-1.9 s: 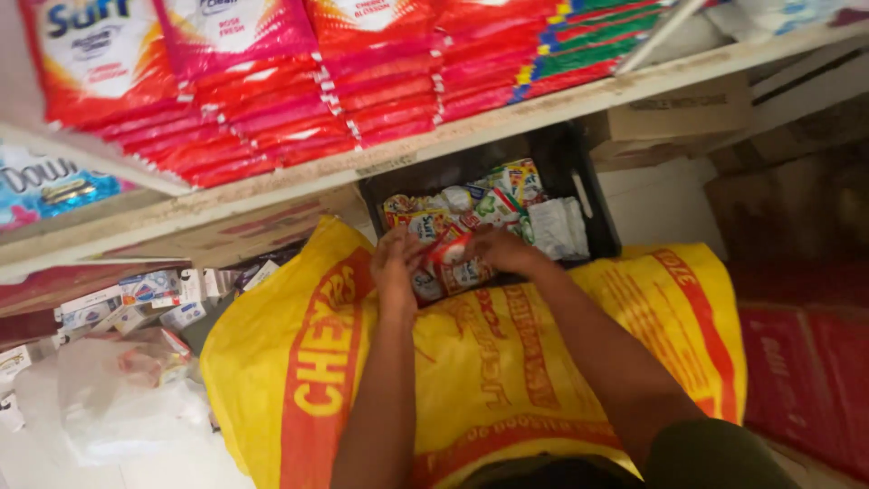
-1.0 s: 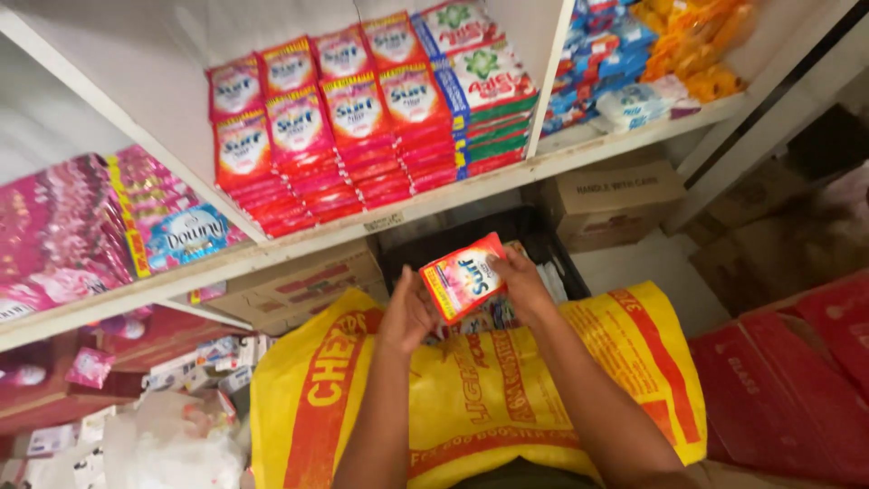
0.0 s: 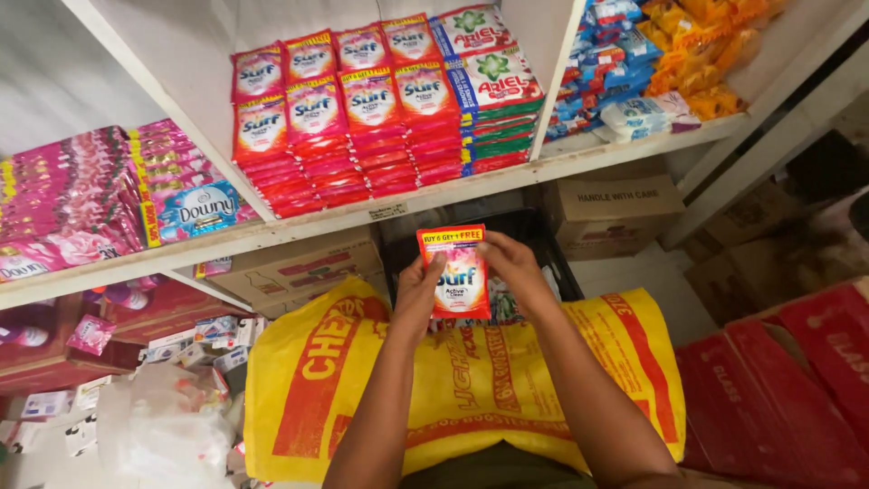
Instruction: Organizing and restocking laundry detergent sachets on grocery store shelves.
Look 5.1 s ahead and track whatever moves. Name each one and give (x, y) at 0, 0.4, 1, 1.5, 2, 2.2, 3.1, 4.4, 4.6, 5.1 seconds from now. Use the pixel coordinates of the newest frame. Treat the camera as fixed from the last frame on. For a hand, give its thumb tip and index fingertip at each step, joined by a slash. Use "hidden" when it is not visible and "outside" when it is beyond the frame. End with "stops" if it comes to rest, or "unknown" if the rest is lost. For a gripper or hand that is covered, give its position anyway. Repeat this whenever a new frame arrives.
red Surf detergent sachet: (455, 273) (463, 252) (447, 264) (425, 235) (276, 129) (251, 116) (243, 115) (257, 113) stops
left hand: (442, 255)/(454, 254) (454, 266)/(454, 258) (427, 245)/(431, 253) (402, 243)/(405, 239) (282, 170)/(269, 161) (247, 154)/(234, 139) (284, 167)/(261, 134) (404, 113)/(389, 76) (403, 115)/(395, 80) (391, 206)/(380, 172)
right hand: (483, 247)/(473, 238) (494, 224)/(488, 221) (479, 232)/(472, 241) (460, 210)/(453, 212) (288, 79)/(293, 86) (266, 71)/(267, 74) (245, 99)/(221, 73) (408, 87)/(411, 61) (408, 86)/(412, 60) (446, 99)/(439, 71)

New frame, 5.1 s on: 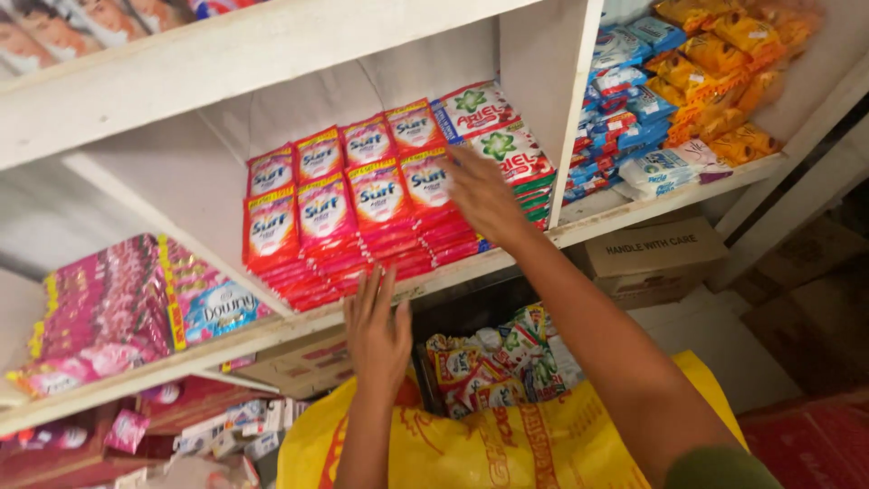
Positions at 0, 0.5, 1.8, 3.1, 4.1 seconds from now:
left hand: (405, 302)/(391, 268) (369, 434)/(351, 408) (380, 421)/(369, 397) outside/(384, 474) outside/(388, 463)
right hand: (451, 186)/(441, 160) (505, 267)/(498, 248) (340, 176)/(333, 152) (648, 403)/(659, 379) (574, 351)/(580, 349)

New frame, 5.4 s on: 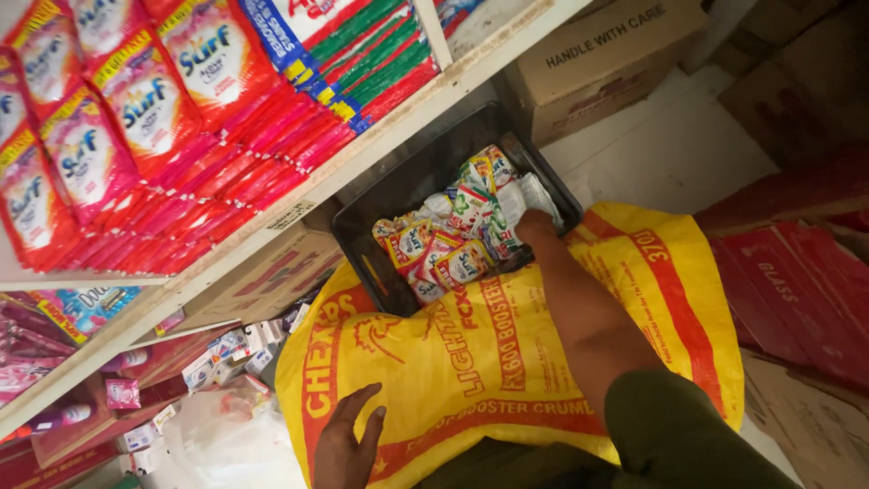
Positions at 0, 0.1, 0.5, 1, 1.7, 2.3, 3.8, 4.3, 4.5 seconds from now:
green and white Ariel sachet: (535, 198) (535, 196) (533, 192) (445, 271) (429, 369) (422, 370) (443, 387) (438, 346) (428, 319)
left hand: (382, 409)/(376, 383) (389, 411)/(384, 384) (456, 355)/(449, 323) (411, 307)/(422, 286) (398, 358)/(408, 335) (370, 351)/(380, 341) (422, 371)/(416, 358) (419, 368)/(415, 349) (406, 356)/(408, 332)
right hand: (521, 220)/(529, 222) (522, 220)/(526, 223) (542, 208)/(545, 213) (472, 299)/(462, 294) (469, 326)/(438, 328) (463, 348)/(459, 348) (476, 329)/(472, 330) (496, 341)/(481, 308) (487, 304)/(483, 271)

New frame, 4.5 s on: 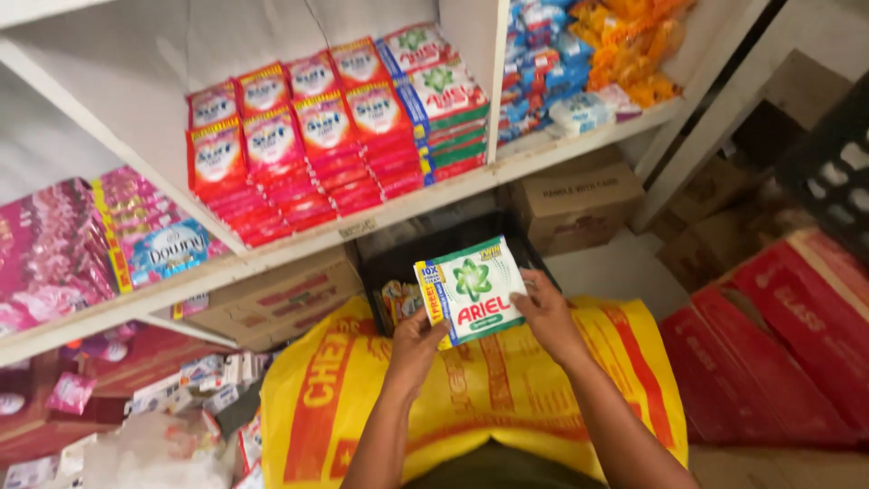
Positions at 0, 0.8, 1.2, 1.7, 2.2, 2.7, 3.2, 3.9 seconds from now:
green and white Ariel sachet: (472, 291) (397, 35) (390, 42) (392, 40) (407, 49) hidden hidden hidden
left hand: (448, 319)/(454, 303) (380, 59)/(367, 35) (392, 69)/(390, 55) (382, 64)/(382, 47) (448, 277)/(451, 268) (500, 372)/(503, 355) (475, 340)/(480, 325) (456, 322)/(461, 311)
right hand: (511, 296)/(510, 276) (433, 40)/(423, 27) (403, 53)/(394, 31) (399, 57)/(397, 35) (446, 123)/(442, 114) (518, 314)/(518, 309) (517, 289)/(513, 277) (518, 292)/(520, 290)

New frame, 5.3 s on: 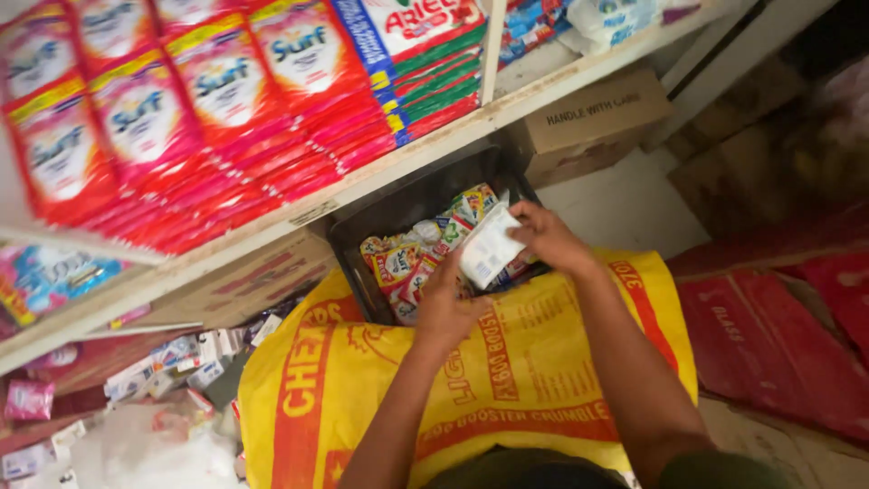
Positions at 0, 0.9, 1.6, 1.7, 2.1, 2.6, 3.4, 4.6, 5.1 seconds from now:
green and white Ariel sachet: (490, 246) (467, 319) (472, 343) (471, 336) (464, 316) (455, 303) (382, 39) (375, 9) (362, 13)
left hand: (486, 297)/(461, 247) (432, 300)/(438, 292) (448, 304)/(452, 304) (448, 296)/(450, 299) (457, 312)/(456, 299) (452, 317)/(446, 297) (354, 89)/(315, 40) (345, 39)/(338, 13) (340, 37)/(332, 12)
right hand: (507, 234)/(507, 224) (496, 277)/(486, 268) (492, 283)/(480, 279) (491, 276)/(479, 276) (495, 285)/(485, 281) (470, 301)/(466, 288) (463, 16)/outside (358, 22)/outside (352, 16)/outside

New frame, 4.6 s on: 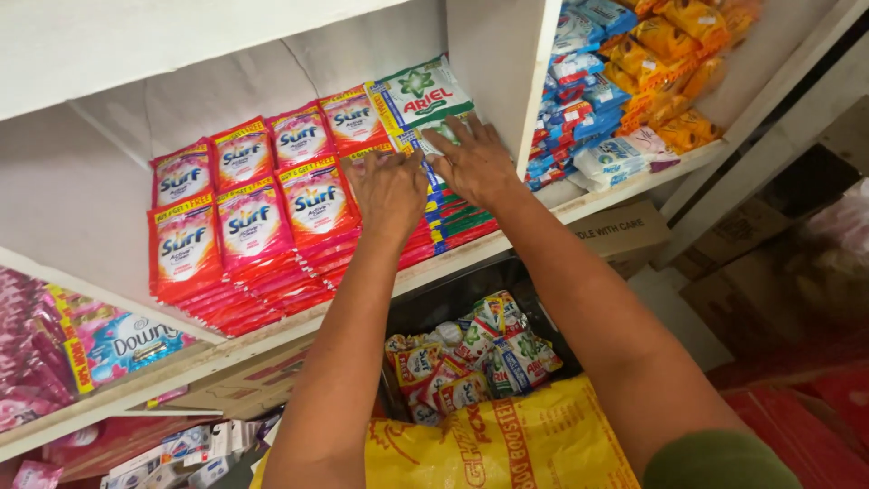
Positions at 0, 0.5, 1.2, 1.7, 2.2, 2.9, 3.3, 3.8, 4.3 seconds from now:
green and white Ariel sachet: (443, 152) (426, 156) (430, 160) (469, 200) stops
pink Surf detergent sachet: hidden hidden hidden hidden (427, 403) (427, 403) (427, 403) (427, 403) (427, 379)
left hand: (421, 171)/(418, 154) (417, 169)/(413, 153) (452, 260)/(441, 230) (338, 424)/(361, 404) (331, 445)/(352, 425) (335, 406)/(333, 398) (349, 400)/(346, 393) (361, 394)/(356, 389) (360, 392)/(355, 387)
right hand: (431, 160)/(427, 130) (428, 156)/(423, 127) (434, 151)/(431, 121) (527, 348)/(523, 341) (518, 444)/(514, 436) (497, 374)/(498, 376) (463, 399)/(463, 384) (443, 372)/(450, 346) (448, 401)/(450, 387)

